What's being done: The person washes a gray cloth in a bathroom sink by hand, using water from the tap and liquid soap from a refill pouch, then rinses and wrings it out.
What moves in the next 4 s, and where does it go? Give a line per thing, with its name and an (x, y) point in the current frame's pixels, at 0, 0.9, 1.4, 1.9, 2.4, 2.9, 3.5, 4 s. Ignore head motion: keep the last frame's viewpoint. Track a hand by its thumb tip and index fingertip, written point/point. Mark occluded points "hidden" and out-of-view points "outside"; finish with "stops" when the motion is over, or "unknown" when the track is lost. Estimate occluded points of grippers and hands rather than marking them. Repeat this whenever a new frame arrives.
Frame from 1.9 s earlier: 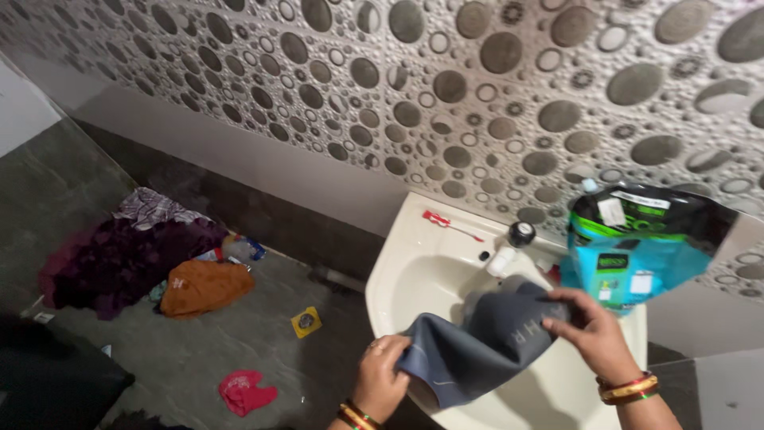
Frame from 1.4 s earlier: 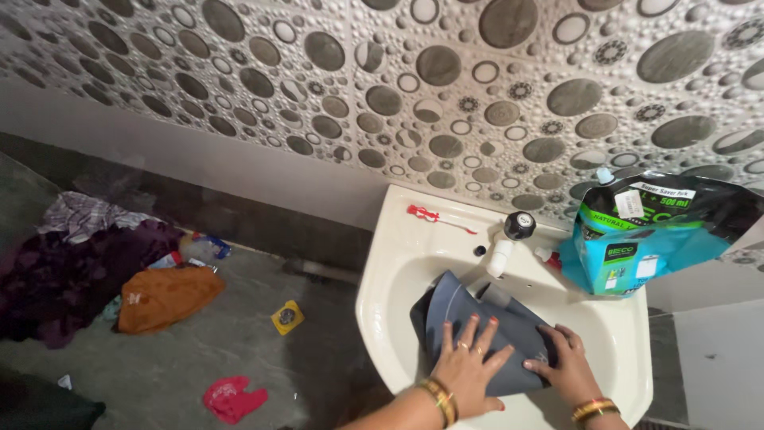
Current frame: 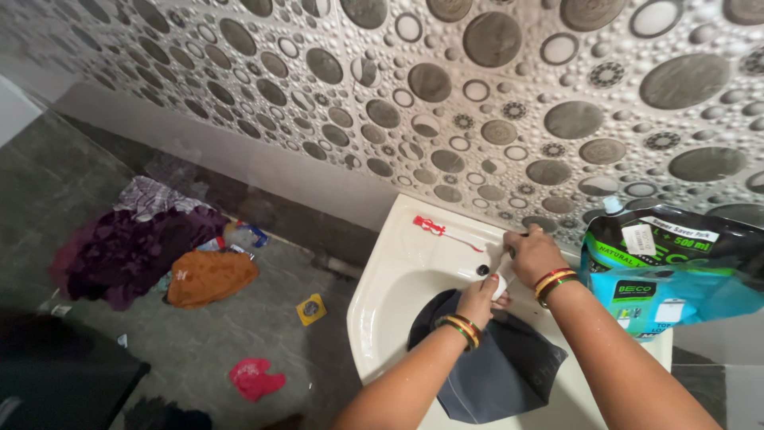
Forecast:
gray cloth: (495, 358) (485, 372) (461, 342) (457, 352) (500, 386) (510, 379) (454, 344) (493, 370)
left hand: (495, 278)/(506, 294) (470, 331)/(456, 327) (424, 285)/(412, 278) (480, 389)/(489, 332) (527, 391)/(532, 368) (463, 351)/(462, 335) (412, 332)/(420, 299) (470, 334)/(468, 314)
right hand: (514, 253)/(509, 247) (480, 316)/(473, 308) (484, 361)/(497, 330) (480, 351)/(490, 337) (550, 411)/(581, 352) (564, 388)/(593, 375) (455, 384)/(472, 335) (527, 346)/(536, 331)

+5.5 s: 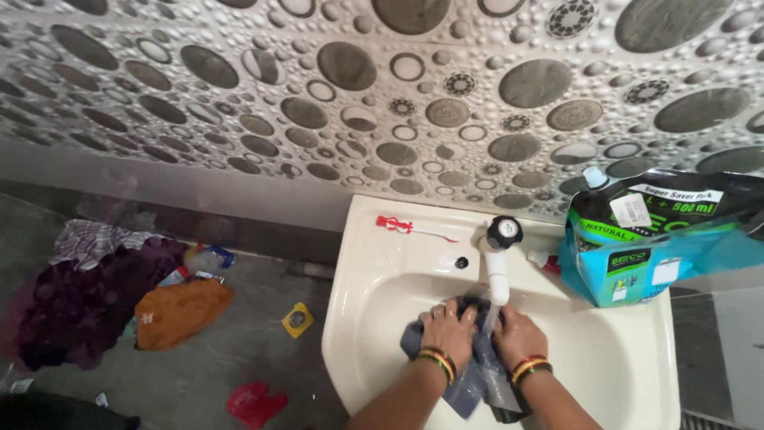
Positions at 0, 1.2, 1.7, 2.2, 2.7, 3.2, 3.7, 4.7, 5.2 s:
gray cloth: (477, 358) (476, 341) (472, 359) (480, 355) (477, 351) (492, 340) (488, 359) (489, 336) (501, 337)
left hand: (477, 331)/(472, 310) (477, 378)/(470, 335) (488, 341)/(461, 340) (496, 347)/(473, 308) (480, 326)/(476, 298) (522, 356)/(500, 305) (490, 417)/(472, 332) (497, 360)/(475, 299) (481, 322)/(453, 291)
right hand: (499, 322)/(503, 315) (488, 327)/(488, 314) (479, 361)/(489, 333) (487, 358)/(500, 311) (493, 340)/(501, 319) (520, 376)/(532, 324) (495, 405)/(487, 352) (505, 348)/(496, 315) (535, 352)/(533, 314)

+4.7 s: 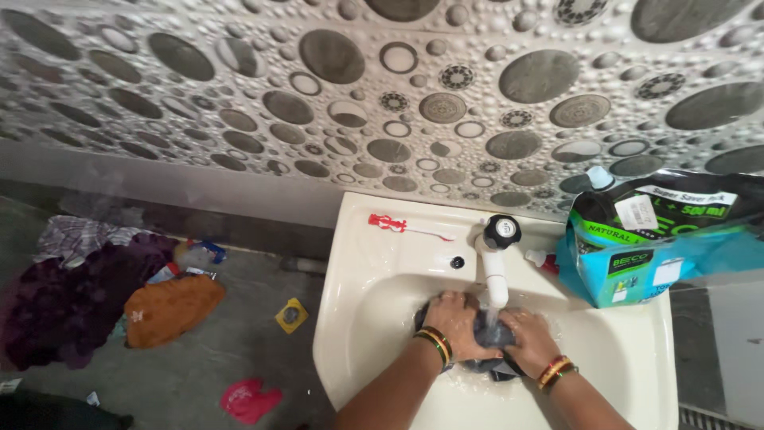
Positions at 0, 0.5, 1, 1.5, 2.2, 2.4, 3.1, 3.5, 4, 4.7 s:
gray cloth: (489, 336) (501, 338) (493, 348) (479, 343) (480, 340) (488, 353) (480, 358) (478, 349) (469, 335) (479, 342)
left hand: (498, 362)/(475, 298) (481, 324)/(452, 292) (535, 387)/(526, 322) (484, 365)/(477, 316) (486, 357)/(480, 299) (487, 401)/(492, 331) (474, 378)/(479, 319) (486, 387)/(474, 313) (486, 392)/(472, 312) (486, 366)/(471, 305)
right hand: (506, 346)/(497, 313) (537, 352)/(534, 313) (509, 354)/(519, 316) (486, 336)/(493, 315) (493, 316)/(498, 308) (502, 324)/(503, 324) (491, 338)/(496, 324) (491, 330)/(490, 319) (481, 335)/(489, 316) (493, 312)/(493, 307)

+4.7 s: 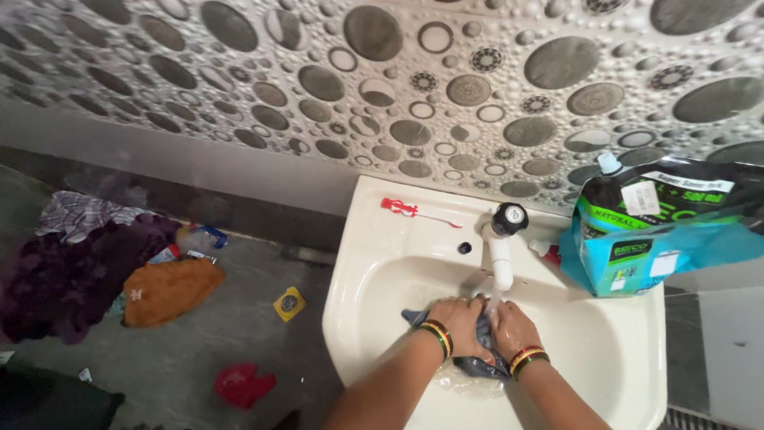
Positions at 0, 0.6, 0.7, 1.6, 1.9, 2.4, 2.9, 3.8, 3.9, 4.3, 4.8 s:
gray cloth: (481, 340) (494, 338) (502, 338) (497, 351) (506, 343) (506, 355) (495, 350) (474, 351) (468, 351) (470, 357) (462, 370)
left hand: (490, 363)/(476, 304) (473, 301)/(467, 282) (489, 324)/(475, 300) (427, 298)/(420, 273) (443, 371)/(435, 312) (449, 391)/(443, 317) (445, 384)/(441, 318) (428, 367)/(432, 350) (425, 369)/(427, 358) (422, 376)/(433, 366) (417, 395)/(427, 390)
right hand: (495, 312)/(495, 308) (505, 335)/(526, 301) (523, 313)/(535, 299) (549, 308)/(562, 289) (455, 339)/(460, 307) (502, 345)/(513, 306) (467, 339)/(498, 312) (491, 362)/(495, 318) (509, 354)/(516, 314) (437, 356)/(441, 324) (481, 339)/(506, 310)

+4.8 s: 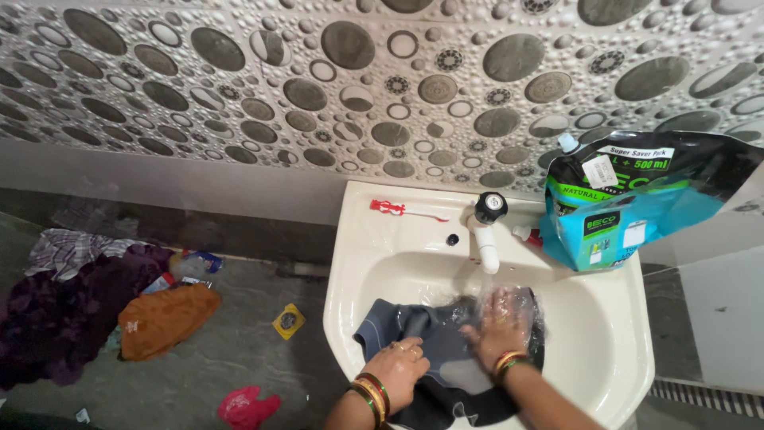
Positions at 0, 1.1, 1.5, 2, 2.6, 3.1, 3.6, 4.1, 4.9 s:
gray cloth: (454, 355) (444, 352) (439, 346) (448, 345) (431, 339) (468, 344) (486, 338) (480, 339) (496, 333)
left hand: (412, 377)/(421, 372) (427, 387)/(425, 376) (428, 382)/(426, 372) (428, 384)/(436, 366) (433, 387)/(436, 365) (460, 379)/(447, 345) (497, 312)/(483, 294) (515, 312)/(498, 297) (492, 336)/(482, 312)
right hand: (470, 328)/(490, 299) (468, 338)/(467, 318) (458, 308)/(464, 300) (473, 317)/(477, 298) (424, 305)/(436, 293) (521, 308)/(528, 290) (565, 311)/(578, 298) (513, 323)/(522, 306) (508, 349)/(504, 325)

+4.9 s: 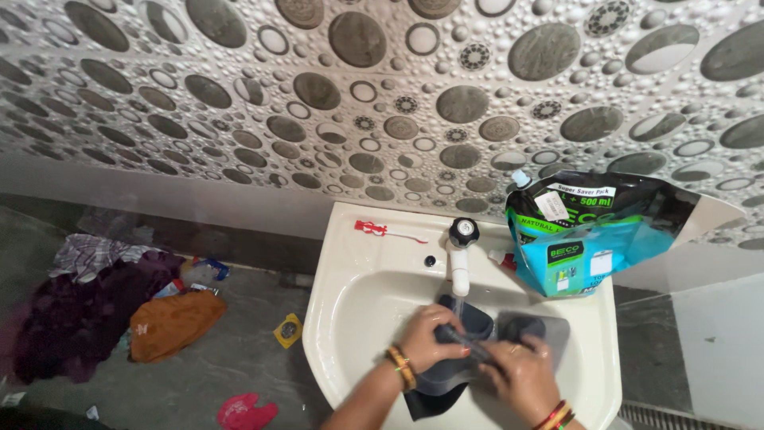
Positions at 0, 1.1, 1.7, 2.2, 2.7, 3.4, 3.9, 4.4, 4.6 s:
gray cloth: (472, 350) (470, 345) (465, 357) (479, 335) (445, 345) (440, 326) (440, 322) (459, 343) (459, 336)
left hand: (465, 353)/(458, 329) (444, 352)/(438, 335) (448, 325)/(448, 304) (476, 359)/(458, 287) (436, 353)/(425, 318) (445, 367)/(450, 305) (460, 341)/(448, 308) (457, 402)/(462, 323) (449, 389)/(453, 316)
right hand: (484, 366)/(481, 343) (510, 365)/(505, 342) (480, 359)/(479, 330) (496, 338)/(496, 302) (460, 346)/(454, 316) (461, 352)/(473, 311) (465, 334)/(476, 317) (482, 397)/(496, 322) (475, 385)/(489, 314)

